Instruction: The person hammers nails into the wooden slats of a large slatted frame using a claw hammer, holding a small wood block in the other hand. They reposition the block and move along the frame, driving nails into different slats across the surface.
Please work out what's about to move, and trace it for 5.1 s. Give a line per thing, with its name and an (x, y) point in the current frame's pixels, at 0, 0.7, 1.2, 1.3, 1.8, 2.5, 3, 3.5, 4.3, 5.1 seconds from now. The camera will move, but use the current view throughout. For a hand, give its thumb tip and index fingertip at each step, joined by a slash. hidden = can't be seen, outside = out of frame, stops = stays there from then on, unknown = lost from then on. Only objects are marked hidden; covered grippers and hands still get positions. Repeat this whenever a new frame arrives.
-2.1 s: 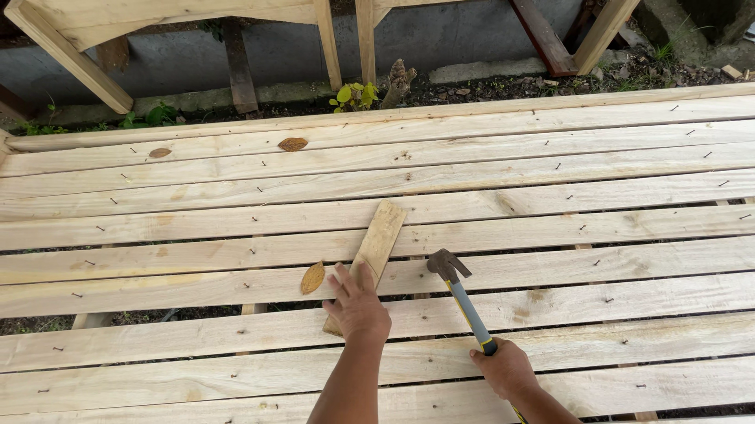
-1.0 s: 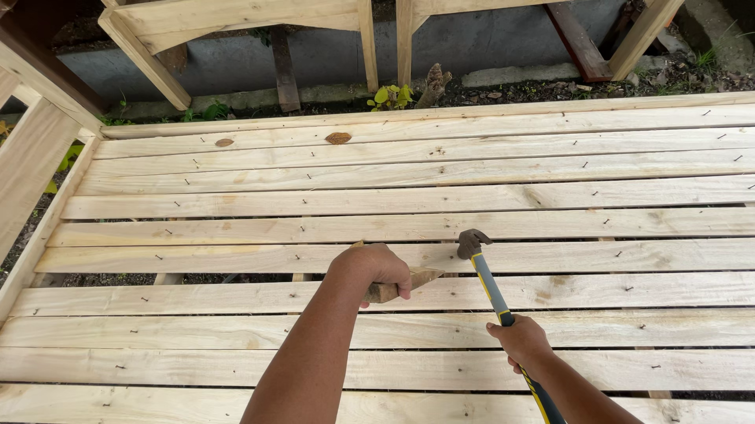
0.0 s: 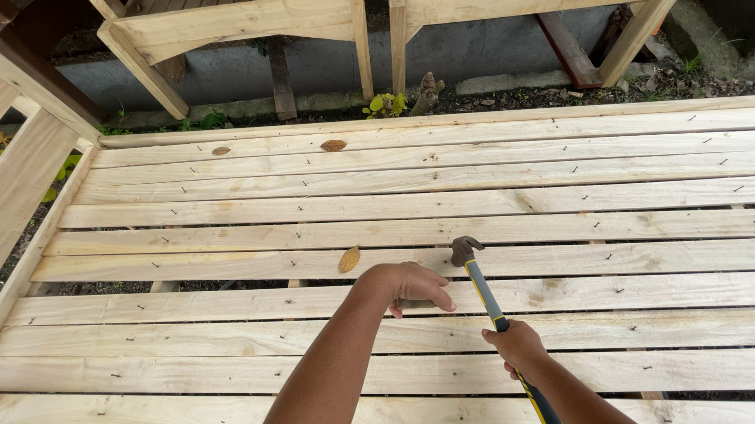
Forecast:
claw hammer with grey and yellow handle: (486, 294) (482, 274) (482, 283) (477, 287) (477, 288) (487, 282) (493, 273) (499, 308) (497, 306) (493, 301)
small wood block: (415, 303) (420, 251) (421, 252) (420, 258) (421, 261) (422, 254) (422, 253) (410, 258) (428, 274) (431, 282)
left hand: (449, 312)/(445, 285) (428, 257)/(409, 227) (428, 257)/(413, 238) (429, 254)/(416, 235) (429, 262)/(414, 243) (428, 262)/(412, 239) (430, 263)/(415, 240) (412, 266)/(400, 242) (434, 276)/(419, 242) (440, 289)/(427, 256)
right hand: (482, 333)/(496, 345) (469, 311)/(481, 325) (465, 314)/(481, 330) (468, 320)/(488, 337) (466, 319)/(485, 334) (480, 310)/(494, 324) (484, 301)/(500, 315) (501, 345)/(515, 351) (502, 345)/(513, 349) (491, 336)/(512, 350)

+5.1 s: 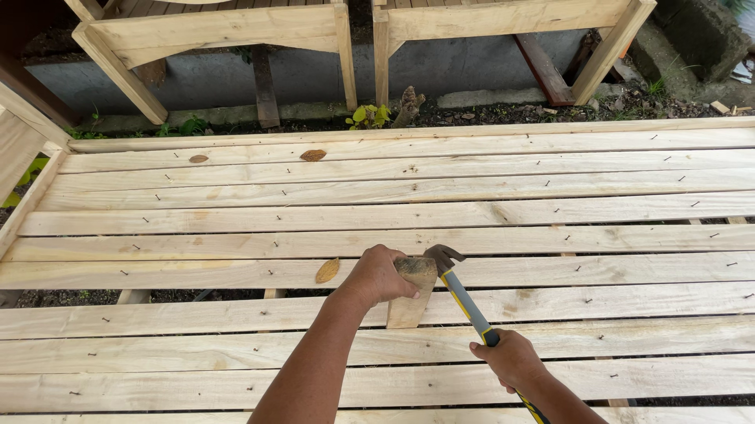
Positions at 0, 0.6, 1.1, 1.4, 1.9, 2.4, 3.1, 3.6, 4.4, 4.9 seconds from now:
claw hammer with grey and yellow handle: (471, 311) (477, 289) (484, 302) (491, 302) (482, 336) stops
small wood block: (409, 292) (401, 289) (402, 292) (409, 298) (432, 305) (450, 337) (394, 296) (412, 360) (396, 289) (404, 358)
left hand: (418, 300)/(406, 266) (409, 290)/(399, 268) (410, 299)/(399, 280) (410, 315)/(410, 287) (435, 332)/(425, 301) (439, 347)/(438, 344) (392, 305)/(395, 272) outside/(437, 379) (393, 288)/(400, 258) outside/(420, 416)
right hand: (469, 346)/(489, 359) (481, 336)/(501, 342) (473, 342)/(497, 360) (480, 343)/(499, 361) (480, 372)/(494, 383) (472, 359)/(491, 372) (475, 365)/(495, 378) (477, 367)/(495, 381) (484, 366)/(502, 375) (479, 368)/(495, 379)

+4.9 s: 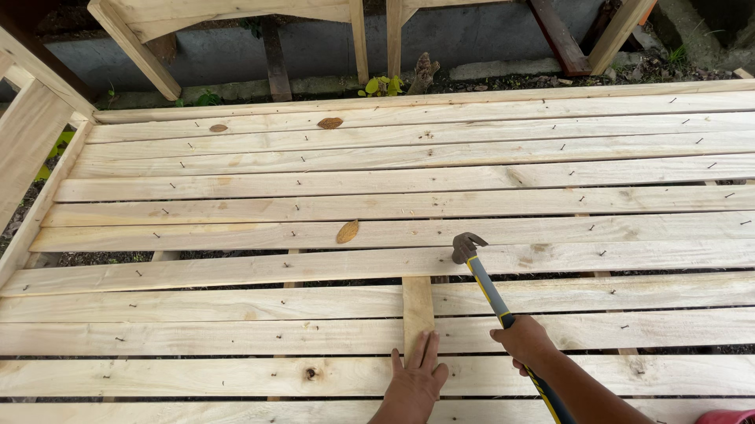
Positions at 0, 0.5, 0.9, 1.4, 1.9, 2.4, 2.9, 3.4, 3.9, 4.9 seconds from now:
small wood block: (419, 320) (450, 290) (429, 261) (382, 190) (376, 215) stops
left hand: (433, 389)/(434, 373) (431, 303)/(441, 293) (416, 267)/(439, 251) (367, 205)/(354, 203) (392, 296)/(392, 256) (388, 289)/(391, 259) (384, 289)/(391, 271) (387, 297)/(387, 264) (419, 284)/(395, 257) (416, 281)/(396, 253)
right hand: (491, 330)/(507, 340) (486, 329)/(502, 345) (487, 336)/(496, 341) (480, 328)/(494, 344) (481, 314)/(493, 329) (476, 319)/(491, 332) (482, 316)/(497, 329) (482, 320)/(498, 334) (480, 327)/(496, 341) (501, 346)/(514, 352)

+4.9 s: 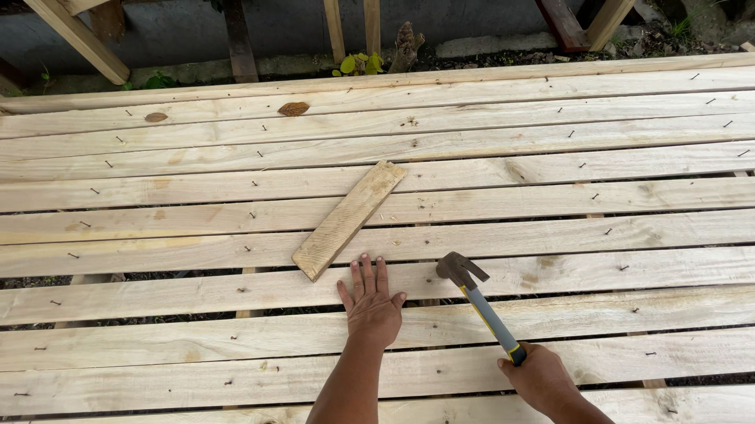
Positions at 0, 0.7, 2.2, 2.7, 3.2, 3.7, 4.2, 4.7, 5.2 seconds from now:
claw hammer with grey and yellow handle: (491, 318) (483, 330) (485, 324) (492, 323) (496, 321) (493, 323) (491, 331) (477, 299) (513, 249)
small wood block: (349, 220) (349, 220) (353, 222) (369, 323) (338, 371) (355, 358) (400, 328) (401, 323) (398, 322)
left hand: (401, 291)/(378, 258) (402, 292)/(379, 258) (354, 287)/(321, 262) (356, 356)/(342, 331) (346, 340)/(330, 340) (364, 322)/(354, 317) (381, 309)/(384, 281) (403, 299)/(391, 273) (411, 300)/(399, 275)
right hand: (499, 361)/(512, 366) (486, 367)/(502, 372) (489, 369)/(509, 372) (492, 359)/(510, 372) (494, 362)/(513, 376) (495, 361)/(513, 372) (497, 368)/(521, 383) (475, 348)/(501, 360) (483, 319)/(503, 338)

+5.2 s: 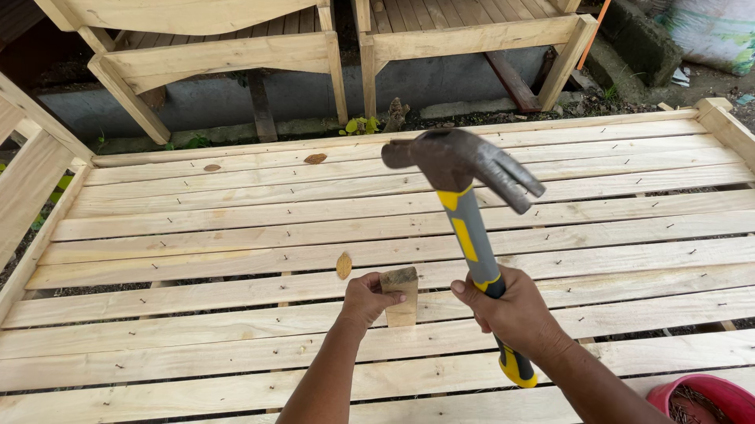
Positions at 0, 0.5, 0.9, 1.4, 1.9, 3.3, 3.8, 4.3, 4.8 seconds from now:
claw hammer with grey and yellow handle: (474, 243) (467, 285) (486, 323) (524, 370) (527, 362) (469, 337) (466, 335) (470, 342) (469, 343)
small wood block: (400, 296) (400, 299) (402, 302) (408, 310) (407, 314) (425, 322) (402, 361) (398, 309) (410, 359)
left hand: (408, 296)/(399, 280) (408, 300)/(398, 282) (405, 307)/(400, 288) (413, 308)/(406, 303) (417, 316)/(411, 304) (410, 334)/(428, 321) (431, 414)/(429, 378) (397, 306)/(397, 302) (426, 392)/(422, 361)
right hand: (458, 291)/(473, 305) (463, 324)/(483, 337) (496, 354)/(504, 360) (477, 403)/(481, 398) (492, 386)/(489, 383) (476, 376)/(487, 376) (473, 374)/(483, 376) (467, 382)/(481, 376) (470, 381)/(481, 381)

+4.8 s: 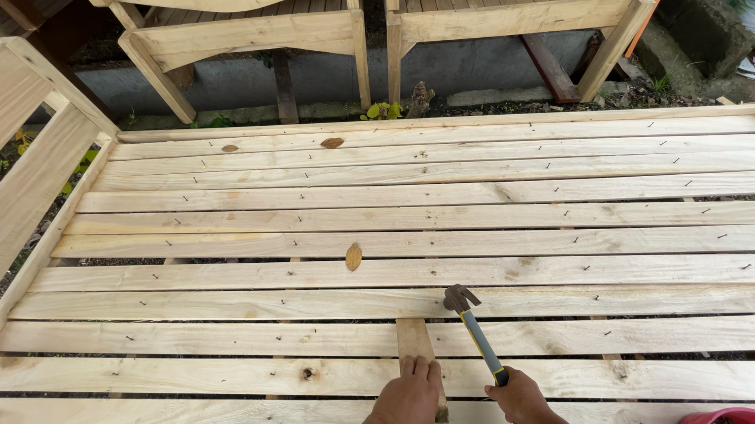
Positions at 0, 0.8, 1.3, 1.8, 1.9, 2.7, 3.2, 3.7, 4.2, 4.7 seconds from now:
claw hammer with grey and yellow handle: (481, 344) (484, 348) (478, 344) (483, 344) (487, 344) (483, 345) (481, 343) (472, 318) (482, 314) (479, 323)
small wood block: (418, 356) (415, 303) (415, 302) (453, 299) (412, 290) (401, 305) (399, 324) (405, 323) (411, 318) (413, 324)
left hand: (432, 390)/(430, 358) (408, 298)/(410, 296) (407, 296)/(411, 296) (438, 314)/(436, 305) (409, 289)/(409, 278) (386, 309)/(393, 285) (388, 324)/(391, 306) (402, 322)/(399, 289) (420, 313)/(388, 261) (420, 325)/(389, 263)
right hand: (479, 383)/(491, 384) (487, 378)/(500, 377) (485, 369)/(496, 366) (489, 379)/(502, 377) (492, 382)/(502, 380) (493, 382)/(500, 372) (488, 379)/(502, 377) (481, 353)/(494, 352) (491, 358)/(514, 362) (492, 362)/(514, 362)

